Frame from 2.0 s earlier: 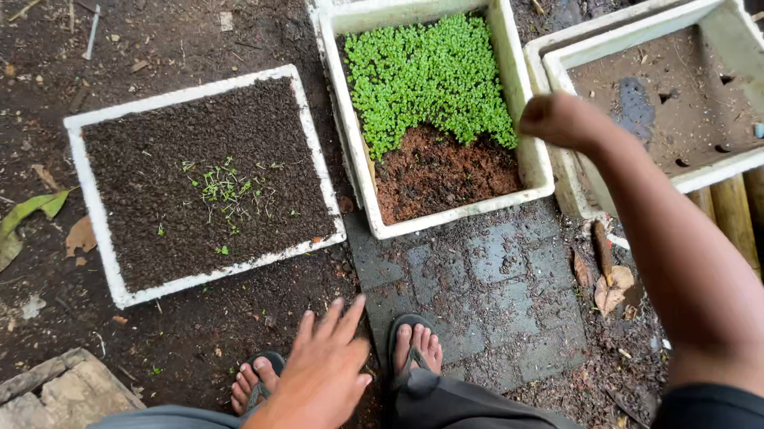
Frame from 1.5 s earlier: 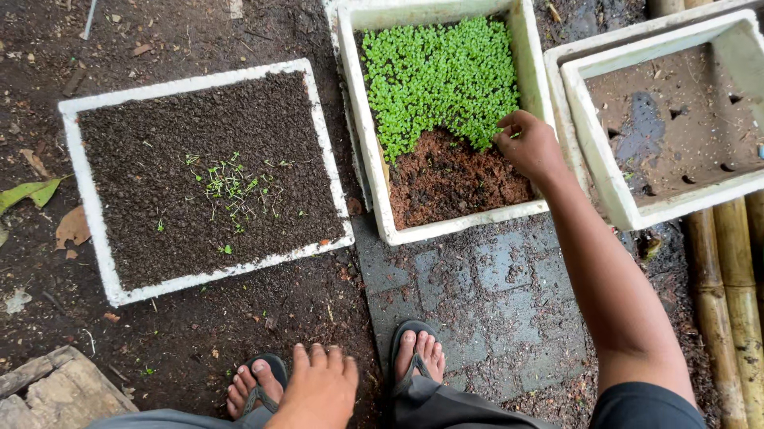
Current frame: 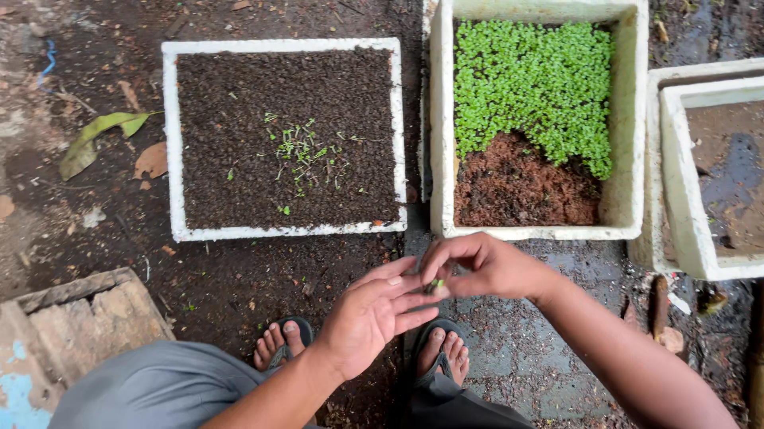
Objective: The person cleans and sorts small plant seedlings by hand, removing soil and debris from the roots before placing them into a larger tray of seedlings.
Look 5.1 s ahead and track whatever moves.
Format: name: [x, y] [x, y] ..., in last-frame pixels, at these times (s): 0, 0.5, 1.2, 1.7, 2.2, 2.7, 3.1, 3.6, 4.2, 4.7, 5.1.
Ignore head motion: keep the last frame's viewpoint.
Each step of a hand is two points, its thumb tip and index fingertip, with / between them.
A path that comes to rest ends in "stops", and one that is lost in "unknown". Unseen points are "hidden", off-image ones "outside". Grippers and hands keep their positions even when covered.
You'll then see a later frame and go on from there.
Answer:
tiny seedling with soil on its root: [437, 285] [408, 282] [406, 288] [404, 295] [412, 289] hidden hidden hidden hidden hidden hidden
left hand: [399, 282]/[422, 262] [406, 293]/[411, 263] [408, 293]/[406, 282] [401, 297]/[396, 287] [403, 298]/[396, 288] [408, 319]/[403, 311] [385, 293]/[385, 291] [445, 387]/[447, 325] [404, 384]/[411, 351] stops
right hand: [439, 294]/[424, 284] [429, 290]/[408, 261] [420, 292]/[392, 263] [413, 299]/[387, 266] [428, 292]/[398, 254] [417, 238]/[406, 194] [538, 157]/[543, 135] [621, 107]/[629, 115] [582, 174]/[603, 165] [583, 160]/[599, 151] [593, 160]/[591, 147]

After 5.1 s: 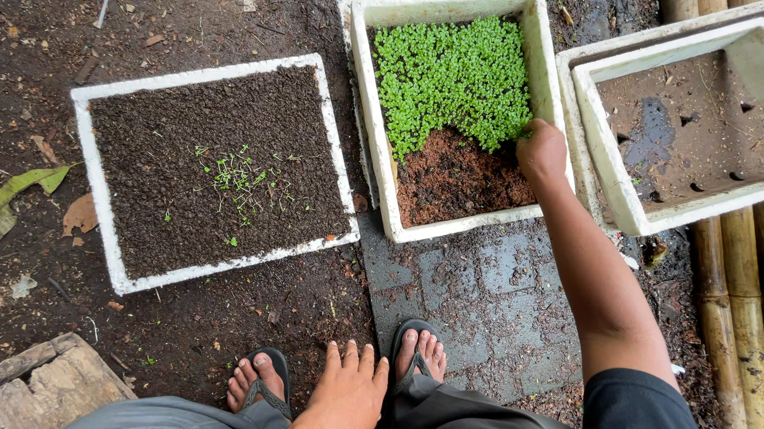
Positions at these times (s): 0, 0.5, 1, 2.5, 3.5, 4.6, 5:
clump of green seedlings with soil: [524, 132] [526, 134] [531, 134] [317, 317] [321, 352] [340, 352] [354, 364]
left hand: [381, 398]/[385, 359] [377, 388]/[383, 357] [378, 384]/[383, 352] [289, 273]/[327, 272] [320, 307]/[348, 293] [349, 306]/[361, 297] [371, 316]/[373, 295]
right hand: [526, 143]/[523, 130] [534, 144]/[523, 134] [547, 141]/[536, 135] [378, 297]/[369, 293] [355, 322]/[350, 300] [363, 313]/[354, 298] [367, 311]/[358, 291]

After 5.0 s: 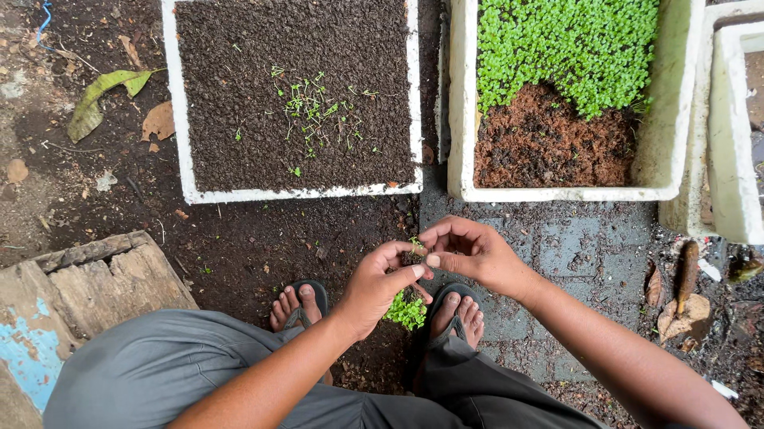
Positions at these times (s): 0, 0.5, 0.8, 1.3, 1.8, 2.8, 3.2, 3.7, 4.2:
clump of green seedlings with soil: [406, 311] [409, 309] [407, 300] [407, 302] [406, 303] [416, 306] [410, 294] [407, 294] [412, 300]
left hand: [431, 269]/[434, 249] [426, 263]/[435, 258] [423, 267]/[431, 252] [426, 269]/[425, 261] [426, 272]/[426, 263] [428, 281]/[435, 256] [415, 263]/[419, 254] [425, 268]/[422, 254] [429, 276]/[431, 259]
right hand: [428, 263]/[422, 241] [429, 256]/[428, 251] [429, 255]/[428, 250] [431, 259]/[426, 253] [432, 257]/[427, 253] [425, 270]/[419, 252] [424, 271]/[423, 260] [426, 270]/[426, 261] [477, 239]/[467, 235]

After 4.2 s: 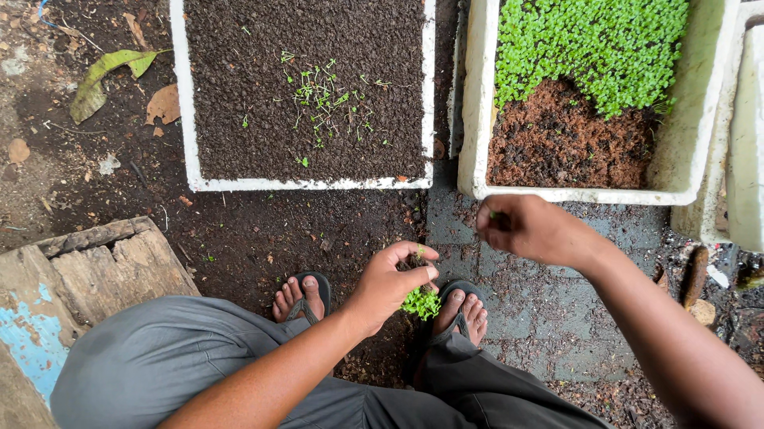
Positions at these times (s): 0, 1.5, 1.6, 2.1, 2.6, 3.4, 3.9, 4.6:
clump of green seedlings with soil: [420, 299] [416, 302] [418, 302] [420, 302] [421, 280] [454, 295] [419, 253] [442, 244]
left hand: [438, 275]/[441, 258] [430, 271]/[432, 266] [431, 273]/[435, 267] [438, 272]/[444, 263] [437, 242]/[443, 251] [444, 253]/[468, 272] [404, 225]/[427, 231] [409, 240]/[422, 225]
right hand: [489, 239]/[480, 235] [441, 274]/[444, 269] [439, 275]/[443, 270] [449, 271]/[451, 267] [532, 213]/[525, 202] [480, 197]/[466, 168] [448, 265]/[443, 236] [428, 273]/[444, 197]

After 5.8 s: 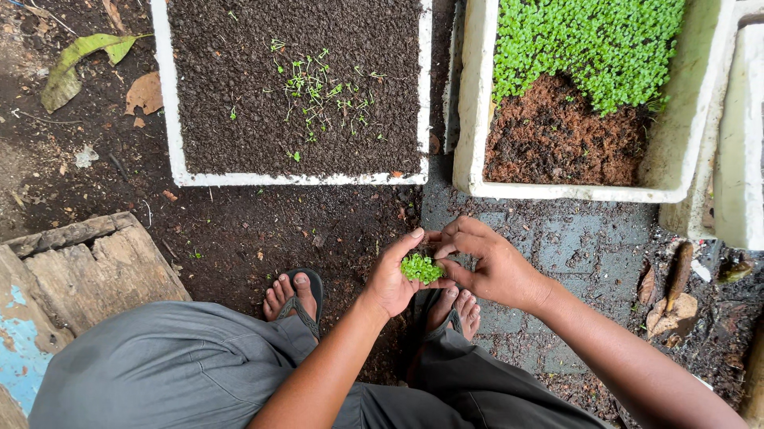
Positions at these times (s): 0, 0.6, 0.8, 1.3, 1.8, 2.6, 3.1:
clump of green seedlings with soil: [420, 267] [421, 268] [418, 269] [420, 273] [428, 277] [435, 281] [439, 283]
left hand: [423, 234]/[443, 236] [418, 236]/[443, 236] [416, 239]/[441, 237] [420, 242]/[450, 239] [429, 242]/[442, 239] [440, 242]/[448, 254] [450, 256]/[455, 256]
right hand: [439, 265]/[438, 259] [446, 257]/[446, 250] [457, 241]/[457, 236] [473, 211]/[456, 177] [434, 274]/[432, 258] [447, 263]/[440, 258] [449, 254]/[446, 248]

